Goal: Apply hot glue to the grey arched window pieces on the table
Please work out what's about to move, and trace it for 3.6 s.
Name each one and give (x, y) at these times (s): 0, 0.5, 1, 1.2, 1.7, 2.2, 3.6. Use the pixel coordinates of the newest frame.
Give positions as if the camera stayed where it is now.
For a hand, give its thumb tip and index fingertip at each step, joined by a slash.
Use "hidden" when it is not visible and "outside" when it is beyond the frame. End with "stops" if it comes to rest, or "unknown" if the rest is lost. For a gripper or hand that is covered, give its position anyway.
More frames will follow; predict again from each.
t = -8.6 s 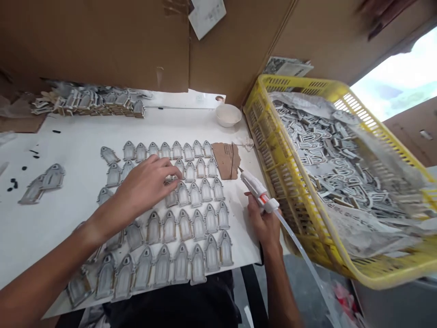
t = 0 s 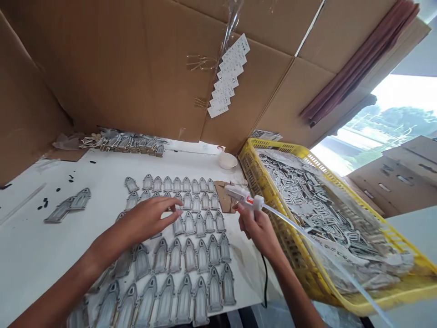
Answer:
white hot glue gun: (244, 197) (231, 190) (224, 199) (223, 198) (223, 199) (223, 199) (234, 197)
left hand: (180, 210)/(180, 208) (192, 205)/(200, 203) (195, 205)/(205, 203) (194, 205)/(204, 203) (195, 204)/(204, 203) (195, 204)/(204, 204) (196, 205)/(202, 208)
right hand: (239, 204)/(236, 221) (228, 197)/(238, 216) (224, 200)/(228, 215) (223, 201)/(228, 216) (224, 202)/(228, 218) (224, 202)/(229, 219) (234, 204)/(241, 213)

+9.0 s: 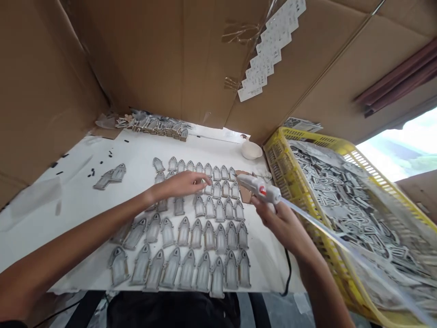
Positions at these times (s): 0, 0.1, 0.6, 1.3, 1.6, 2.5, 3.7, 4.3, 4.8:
white hot glue gun: (258, 188) (255, 189) (239, 189) (239, 191) (238, 189) (243, 187) (234, 193) (234, 180) (229, 182)
left hand: (205, 186)/(209, 187) (205, 188)/(210, 190) (204, 196)/(213, 193) (201, 195)/(216, 193) (203, 195)/(216, 193) (204, 197)/(217, 194) (203, 194)/(216, 193) (204, 193)/(209, 189) (201, 197)/(209, 189)
right hand: (252, 197)/(256, 210) (248, 195)/(255, 215) (236, 192)/(237, 211) (235, 194)/(237, 208) (235, 193)/(239, 207) (239, 191)/(248, 208) (234, 197)/(244, 212) (229, 185)/(241, 203) (225, 186)/(229, 199)

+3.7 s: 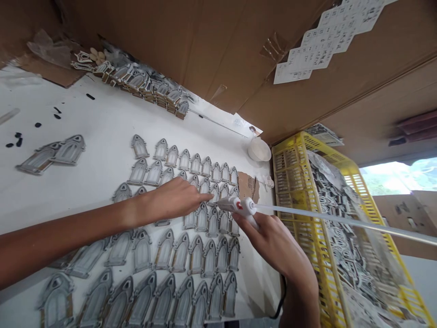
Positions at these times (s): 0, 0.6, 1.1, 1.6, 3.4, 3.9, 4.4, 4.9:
white hot glue gun: (236, 206) (239, 191) (230, 189) (231, 188) (228, 198) (241, 190) (218, 187) (217, 187)
left hand: (194, 197)/(210, 196) (196, 198)/(203, 191) (192, 200)/(202, 190) (191, 198)/(202, 191) (190, 191)/(200, 194) (182, 190)/(183, 200) (175, 199)/(178, 209) (174, 199)/(179, 207)
right hand: (236, 215)/(242, 231) (234, 199)/(241, 220) (227, 196)/(225, 208) (227, 195)/(228, 211) (226, 206)/(234, 225) (234, 200)/(244, 223) (214, 195)/(220, 215) (214, 195)/(221, 214)

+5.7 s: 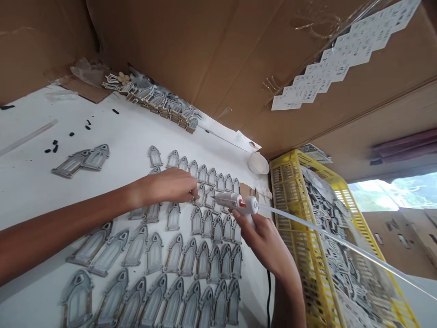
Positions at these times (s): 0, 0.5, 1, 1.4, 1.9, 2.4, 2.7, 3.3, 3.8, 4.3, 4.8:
white hot glue gun: (236, 202) (225, 203) (225, 203) (224, 205) (253, 210) (225, 191) (212, 188) (211, 189) (210, 188) (218, 188) (214, 190)
left hand: (185, 193)/(196, 201) (194, 195)/(198, 199) (194, 195)/(198, 198) (194, 195)/(198, 197) (191, 189)/(193, 191) (184, 195)/(182, 200) (181, 197)/(180, 200) stops
right hand: (235, 212)/(241, 232) (224, 211)/(232, 231) (224, 210)/(229, 232) (221, 214)/(231, 233) (249, 223)/(253, 241) (220, 198)/(222, 217) (210, 195)/(214, 212) (210, 195)/(211, 210) (210, 194)/(212, 208) (212, 195)/(217, 215) (209, 197)/(216, 217)

